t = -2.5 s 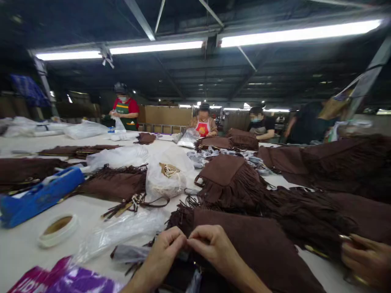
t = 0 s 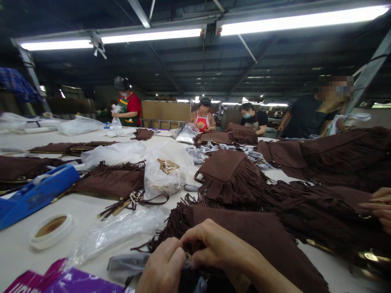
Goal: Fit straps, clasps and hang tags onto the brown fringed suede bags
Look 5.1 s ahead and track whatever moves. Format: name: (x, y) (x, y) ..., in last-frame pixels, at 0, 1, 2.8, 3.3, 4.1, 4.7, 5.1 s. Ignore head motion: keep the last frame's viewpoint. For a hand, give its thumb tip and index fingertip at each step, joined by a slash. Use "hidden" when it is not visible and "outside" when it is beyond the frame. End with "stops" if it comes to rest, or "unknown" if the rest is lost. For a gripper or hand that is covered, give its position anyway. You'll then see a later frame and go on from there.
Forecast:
plastic-wrapped strap with gold clasp: (131, 264) (181, 282) (193, 250) (184, 266) (185, 259) (183, 257) (184, 254)
brown hang tag with white string: hidden hidden (190, 220) (204, 248) (202, 232) (201, 228) (194, 228)
left hand: (177, 256)/(184, 268) (180, 268)/(192, 276) (189, 233)/(182, 238) (180, 226)/(174, 229) (179, 219)/(176, 223) (176, 227)/(169, 234) (172, 219)/(172, 219)
right hand: (190, 267)/(179, 257) (196, 268)/(200, 287) (195, 240)/(191, 236) (216, 273)/(197, 246) (208, 231)/(205, 233) (207, 219)/(209, 225) (201, 225)/(201, 229)

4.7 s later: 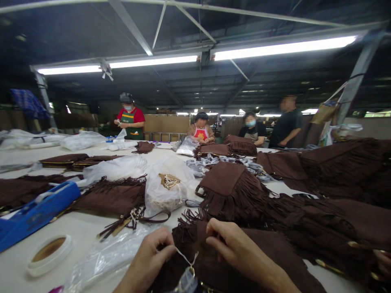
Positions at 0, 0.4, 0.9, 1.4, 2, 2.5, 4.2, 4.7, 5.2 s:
brown fringed suede bag: (241, 259) (241, 259) (241, 259) (241, 259) (241, 259) (241, 259) (99, 195) (112, 193) (107, 195)
plastic-wrapped strap with gold clasp: (186, 282) (188, 280) (189, 279) (190, 275) (186, 280) (172, 285) (56, 200) (63, 209) (70, 216)
brown hang tag with white string: (205, 248) (197, 249) (195, 243) (193, 243) (185, 248) (167, 241) hidden hidden hidden
left hand: (179, 248)/(172, 256) (174, 238)/(174, 239) (178, 245)/(178, 236) (176, 239)/(175, 228) (180, 244)/(181, 220) (166, 234)/(165, 226) (63, 153)/(63, 156) (90, 175)/(96, 177) unknown
right hand: (210, 239)/(212, 245) (204, 246)/(204, 250) (201, 234)/(202, 240) (200, 238)/(204, 250) (187, 255)/(196, 268) (192, 250)/(189, 247) unknown

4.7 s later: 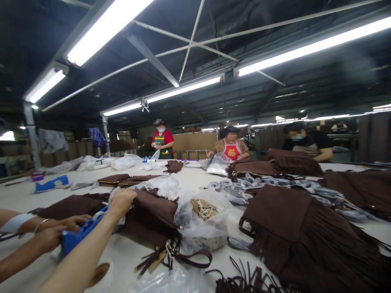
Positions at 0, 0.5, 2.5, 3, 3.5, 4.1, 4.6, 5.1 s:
plastic-wrapped strap with gold clasp: (111, 228) (115, 237) stops
brown fringed suede bag: (250, 285) (250, 285) (250, 285) outside outside outside outside outside

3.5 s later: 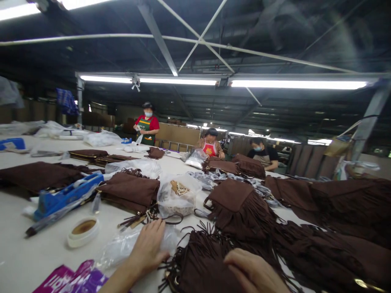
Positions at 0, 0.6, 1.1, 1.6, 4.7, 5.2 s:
brown fringed suede bag: (214, 269) (212, 263) (215, 263) (212, 264) (282, 263) (282, 263)
coiled plastic-wrapped strap with gold clasp: hidden hidden hidden hidden (210, 200) (247, 254)
left hand: (164, 252)/(166, 225) (158, 244)/(169, 227) (156, 245)/(168, 227) (155, 242)/(168, 227) (199, 203)/(207, 201) (252, 258)/(246, 243)
right hand: (231, 269)/(225, 273) (190, 240)/(188, 242) (193, 234)/(194, 238) (200, 235)/(195, 239) unknown

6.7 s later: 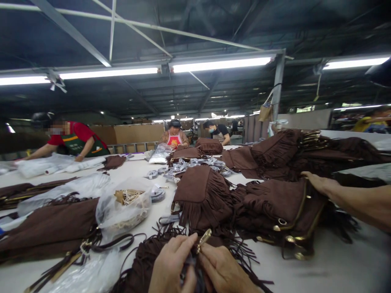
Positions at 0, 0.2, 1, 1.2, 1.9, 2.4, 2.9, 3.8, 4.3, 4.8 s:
brown fringed suede bag: (183, 265) (183, 265) (183, 265) (186, 286) (176, 283) (177, 277) (185, 272) (179, 270) (179, 268) (178, 266)
coiled plastic-wrapped strap with gold clasp: (192, 270) (195, 279) (224, 281) (269, 290) outside outside outside outside outside outside
left hand: (190, 264)/(200, 237) (199, 244)/(204, 253) outside/(194, 274) outside (172, 259)/(170, 267) outside (177, 256)/(186, 262) (211, 270)/(220, 269) (211, 280)/(217, 258) (211, 271)/(217, 271)
right hand: (195, 252)/(198, 272) (195, 254)/(196, 277) (234, 222)/(232, 221) (246, 223)/(245, 227) (198, 286)/outside (205, 263)/(218, 276) (215, 285)/outside (222, 254)/(229, 270) (219, 256)/(225, 268) (226, 267)/(229, 283)

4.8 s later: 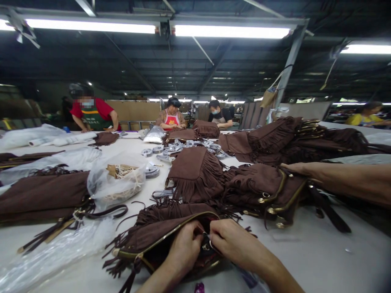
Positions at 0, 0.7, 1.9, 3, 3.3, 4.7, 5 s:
brown fringed suede bag: (170, 233) (170, 234) (167, 231) (166, 229) (166, 229) (169, 239) (174, 247)
coiled plastic-wrapped strap with gold clasp: (250, 278) (268, 268) (241, 257) (241, 257) (241, 257) hidden hidden
left hand: (200, 236)/(206, 237) (200, 236)/(208, 236) (208, 235)/(203, 244) (203, 229)/(198, 231) (197, 233)/(195, 240) (159, 256)/(179, 230) (162, 230)/(164, 236)
right hand: (215, 233)/(217, 246) (216, 238)/(212, 244) (216, 197)/(211, 209) (199, 226)/(203, 227) (197, 227)/(201, 232) unknown

